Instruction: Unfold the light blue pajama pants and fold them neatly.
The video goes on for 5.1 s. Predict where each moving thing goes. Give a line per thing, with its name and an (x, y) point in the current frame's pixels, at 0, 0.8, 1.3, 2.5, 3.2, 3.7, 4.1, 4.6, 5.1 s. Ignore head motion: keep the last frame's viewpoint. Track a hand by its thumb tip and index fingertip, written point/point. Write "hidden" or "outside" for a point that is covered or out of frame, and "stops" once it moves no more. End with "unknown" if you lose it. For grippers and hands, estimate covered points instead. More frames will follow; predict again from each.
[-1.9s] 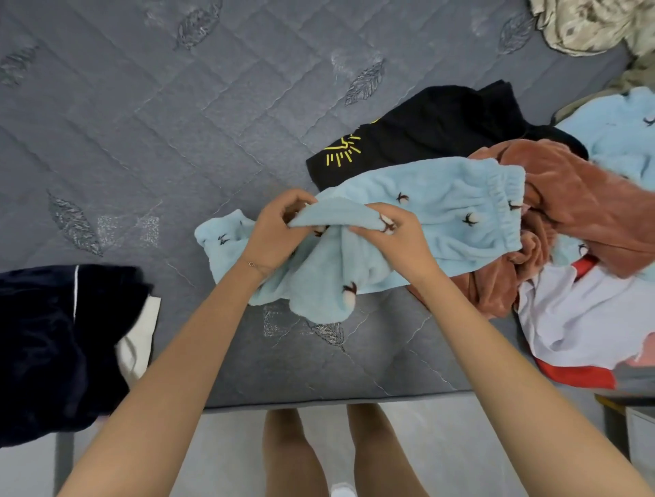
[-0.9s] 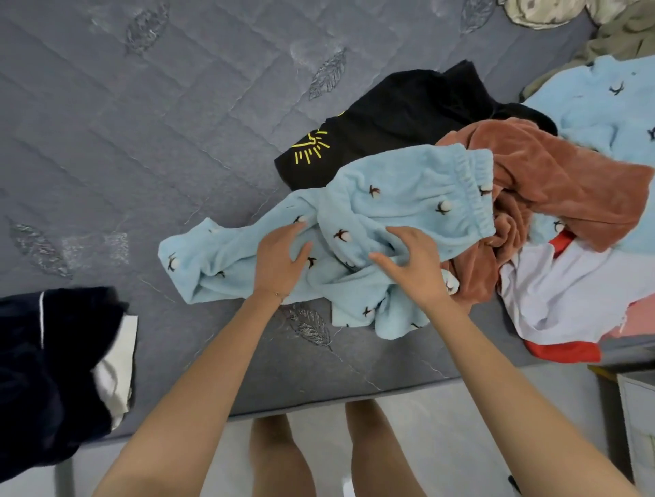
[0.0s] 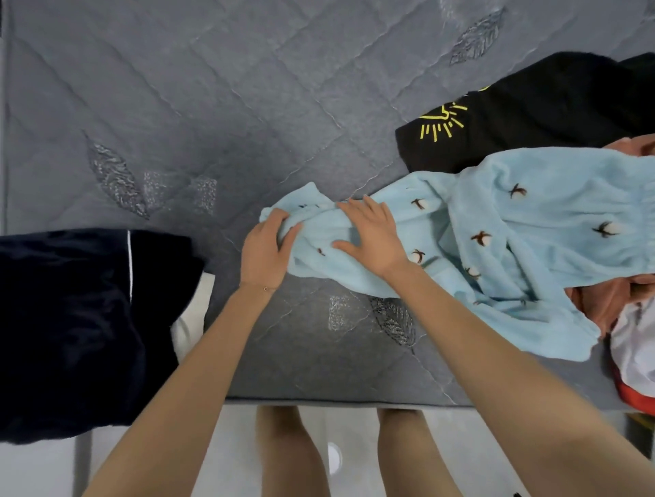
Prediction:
light blue pajama pants: (471, 241) (468, 239) (462, 233) (392, 219) (324, 210) (330, 201) (338, 188) (365, 202) (431, 222)
left hand: (296, 223)/(289, 223) (278, 218)/(276, 222) (284, 191)/(292, 191) (220, 179)/(209, 181) (141, 182)/(122, 169) (122, 142)/(103, 145) (129, 126)/(113, 123) (179, 132)/(170, 87) (312, 184)/(308, 129)
right hand: (332, 240)/(340, 202) (345, 199)/(371, 214) (295, 205)/(310, 197) (231, 188)/(246, 186) (181, 170)/(197, 181) (207, 133)/(217, 138) (216, 121)/(220, 117) (245, 151)/(267, 117) (355, 193)/(391, 149)

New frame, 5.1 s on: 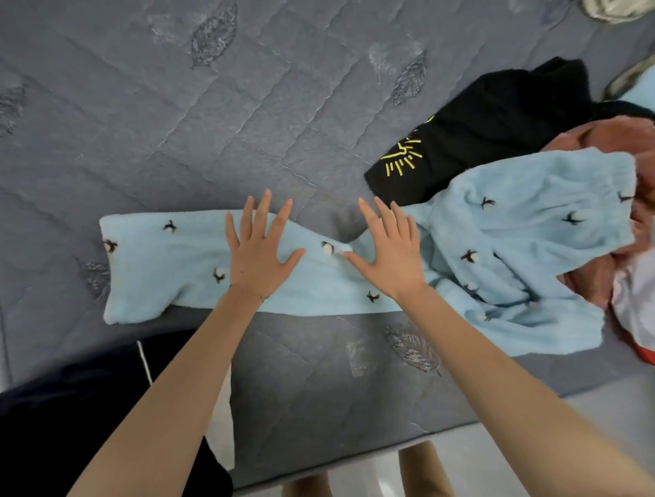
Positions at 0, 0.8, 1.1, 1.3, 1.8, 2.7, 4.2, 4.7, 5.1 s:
light blue pajama pants: (420, 256) (441, 261) (447, 263) (440, 261) (405, 256) (406, 243) (396, 251) (381, 257) (365, 263)
left hand: (301, 248)/(286, 202) (474, 266)/(460, 277) (444, 244)/(443, 250) (407, 225)/(407, 232) (355, 247)/(359, 239) (365, 198)/(359, 200) (368, 238)/(357, 248) (349, 276)/(355, 265) (330, 264)/(310, 270)
right hand: (344, 248)/(364, 201) (486, 297)/(515, 250) (491, 293)/(511, 263) (468, 289)/(489, 296) (416, 268)/(426, 279) (416, 191)/(437, 189) (373, 226)/(362, 208) (361, 217)/(368, 217) (338, 233)/(346, 237)

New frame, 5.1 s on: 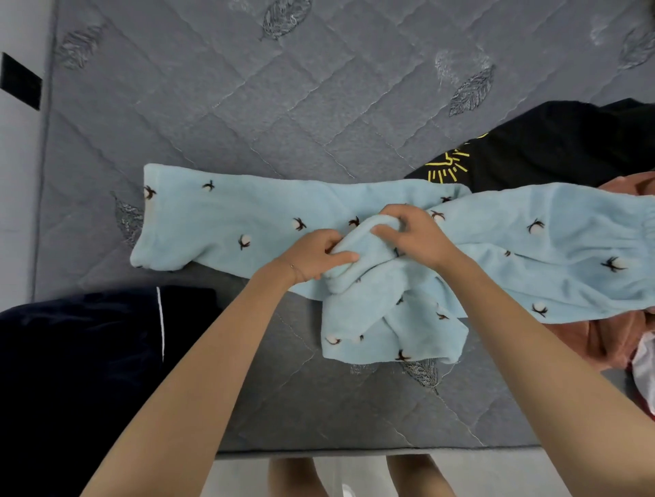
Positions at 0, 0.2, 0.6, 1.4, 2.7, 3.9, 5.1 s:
light blue pajama pants: (394, 261) (392, 261) (393, 266) (388, 260) (340, 248) (337, 233) (336, 244)
left hand: (357, 256)/(336, 258) (345, 262)/(328, 264) (348, 242)/(327, 244) (310, 260)/(285, 256) (220, 200)/(204, 192) (204, 239)/(202, 189) (202, 249)/(199, 204)
right hand: (372, 227)/(379, 233) (384, 219)/(388, 228) (349, 239)/(361, 234) (365, 215)/(384, 225) (295, 186)/(302, 194) (292, 207)/(307, 175) (280, 271)/(296, 250)

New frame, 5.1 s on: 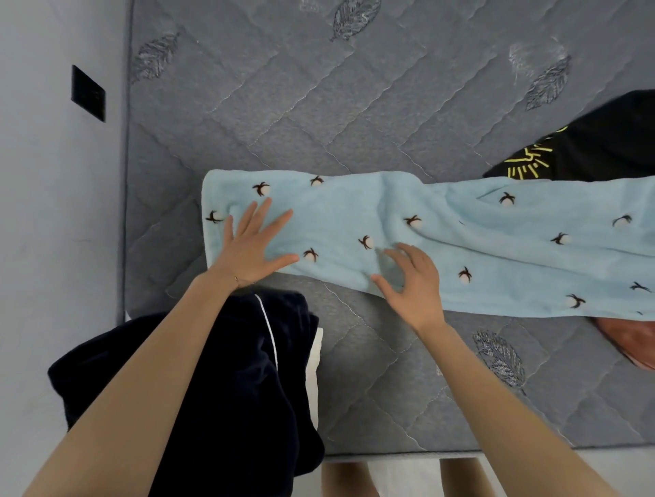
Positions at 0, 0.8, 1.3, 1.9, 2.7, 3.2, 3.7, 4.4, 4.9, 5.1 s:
light blue pajama pants: (435, 246) (494, 247) (524, 237) (553, 234) (530, 229) (442, 246) (382, 235) (335, 227) (343, 228) (344, 229)
left hand: (296, 255)/(290, 210) (475, 206)/(469, 185) (508, 157)/(503, 159) (654, 248)/outside outside/(632, 192) (470, 243)/(459, 236) (319, 198)/(311, 196) (234, 207)/(212, 199) (243, 214)/(200, 168) (316, 216)/(313, 166)
right hand: (373, 275)/(386, 253) (540, 206)/(552, 178) (582, 168)/(585, 168) outside outside (505, 228)/(489, 215) (390, 252)/(417, 201) (342, 242)/(367, 191) (390, 243)/(419, 197) (411, 234)/(446, 197)

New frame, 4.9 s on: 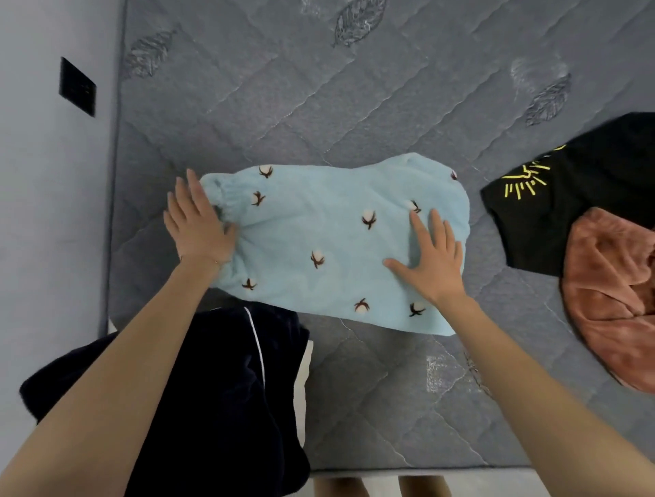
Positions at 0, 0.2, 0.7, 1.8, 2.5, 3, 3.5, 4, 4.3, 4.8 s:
light blue pajama pants: (338, 241) (339, 243) (341, 245) (488, 272) (361, 249) (358, 243) (361, 251) (414, 269) (416, 284) (415, 293)
left hand: (235, 223)/(190, 175) (310, 228)/(309, 178) (386, 250)/(374, 207) (468, 219)/(465, 229) (308, 224)/(277, 212) (362, 253)/(335, 208) (344, 217)/(290, 195) (472, 227)/(447, 192) (433, 248)/(401, 192) (389, 284)/(339, 275)
right hand: (385, 258)/(416, 212) (406, 250)/(443, 213) (434, 241)/(435, 240) (520, 225)/(512, 228) (382, 248)/(399, 202) (367, 239)/(382, 199) (377, 219)/(396, 174) (454, 290)/(468, 268) (473, 295)/(504, 270) (458, 291)/(450, 271)

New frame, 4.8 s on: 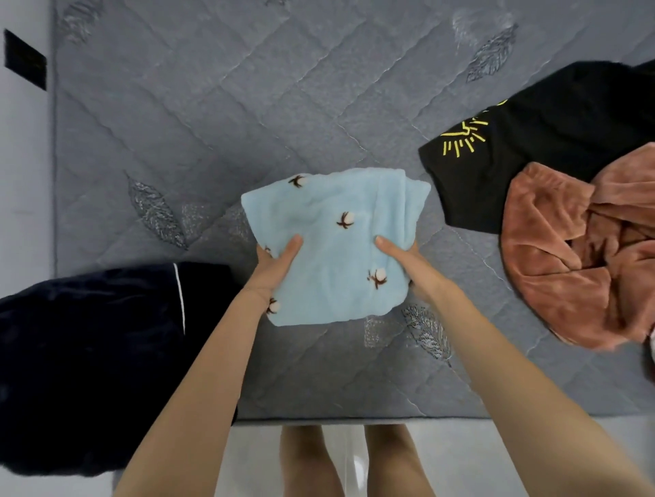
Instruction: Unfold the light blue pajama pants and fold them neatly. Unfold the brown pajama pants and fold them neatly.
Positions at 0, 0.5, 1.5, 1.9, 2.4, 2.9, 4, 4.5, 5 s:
light blue pajama pants: (336, 246) (343, 261) (71, 356) (129, 343) (118, 354) (108, 333) stops
left hand: (303, 235)/(273, 234) (286, 277)/(266, 249) outside outside outside outside outside outside outside
right hand: (371, 241)/(381, 227) (396, 265)/(383, 246) outside/(84, 359) (113, 376)/(154, 351) (77, 420)/(149, 371) (50, 484)/(133, 399) outside outside outside

